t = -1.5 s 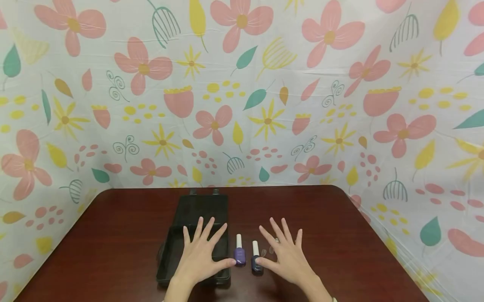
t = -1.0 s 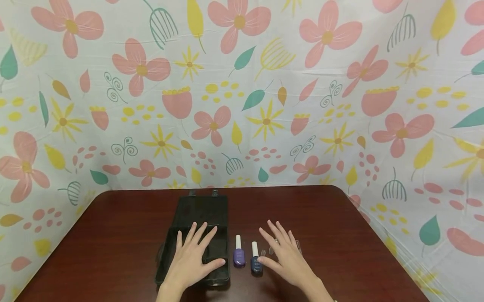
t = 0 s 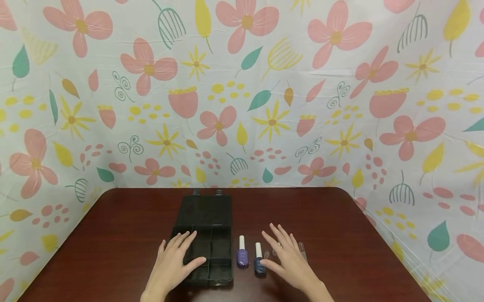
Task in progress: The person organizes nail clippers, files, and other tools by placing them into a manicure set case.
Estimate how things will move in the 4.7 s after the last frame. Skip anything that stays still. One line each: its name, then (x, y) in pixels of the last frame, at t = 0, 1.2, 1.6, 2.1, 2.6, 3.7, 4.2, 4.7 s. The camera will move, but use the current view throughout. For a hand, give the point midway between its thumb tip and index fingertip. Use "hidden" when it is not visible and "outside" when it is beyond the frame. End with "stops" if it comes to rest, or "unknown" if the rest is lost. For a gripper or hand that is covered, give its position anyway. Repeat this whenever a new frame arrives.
left hand: (208, 244) (182, 253) (177, 256) stops

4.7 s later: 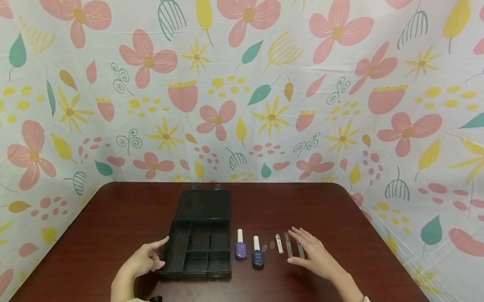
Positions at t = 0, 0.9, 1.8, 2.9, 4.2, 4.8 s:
clear glass nail file: (300, 248) (300, 248) (300, 248) (300, 248) (301, 244) (295, 240)
right hand: (297, 245) (306, 249) (305, 249) (304, 246) (308, 237) (303, 233)

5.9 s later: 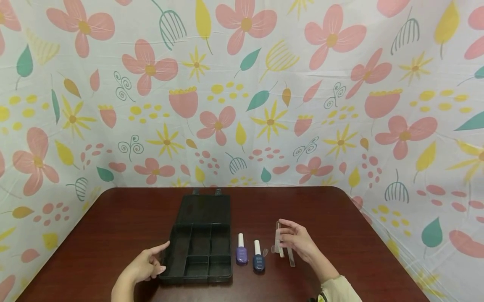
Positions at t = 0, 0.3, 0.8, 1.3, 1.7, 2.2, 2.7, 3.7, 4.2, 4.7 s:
clear glass nail file: (278, 237) (272, 235) (262, 235) (251, 233) (241, 230) (232, 230) (225, 231) (216, 239) (216, 240) (216, 245)
right hand: (287, 228) (281, 226) (272, 226) (261, 224) (252, 221) (242, 221) (236, 222) (224, 231) stops

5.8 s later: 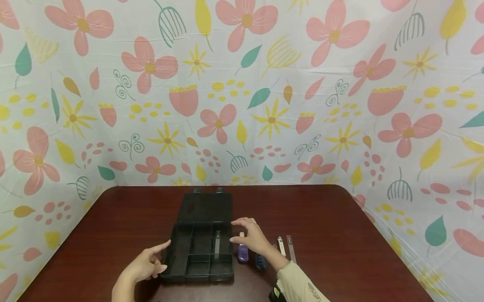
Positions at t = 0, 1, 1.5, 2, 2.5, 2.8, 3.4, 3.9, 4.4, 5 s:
right hand: (239, 231) (258, 235) (272, 238) (281, 240) (292, 245) (294, 247) (297, 249) (297, 248) (296, 247) (299, 241)

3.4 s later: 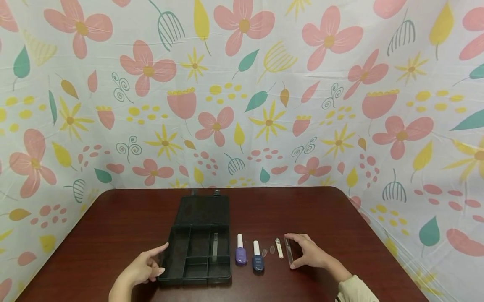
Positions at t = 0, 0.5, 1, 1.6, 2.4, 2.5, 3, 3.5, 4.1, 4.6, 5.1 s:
clear glass nail file: (290, 253) (290, 253) (290, 253) (292, 252) (286, 243) (283, 242) (272, 236) (261, 233) (246, 233) (229, 234) (223, 239)
right hand: (294, 250) (294, 249) (293, 248) (296, 242) (295, 232) (293, 231) (282, 226) (271, 223) (256, 222) (240, 221) (230, 228)

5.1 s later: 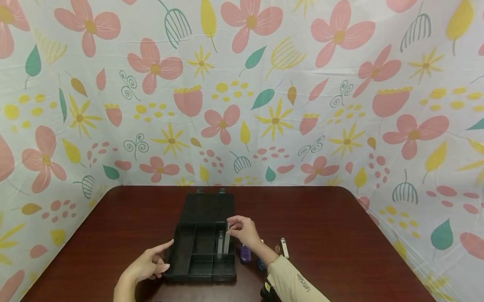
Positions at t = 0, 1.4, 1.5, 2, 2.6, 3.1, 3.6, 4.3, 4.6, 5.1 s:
right hand: (235, 226) (232, 232) (232, 233) (234, 232) (244, 230) (254, 231) (268, 233) (285, 240) (289, 243) (290, 247)

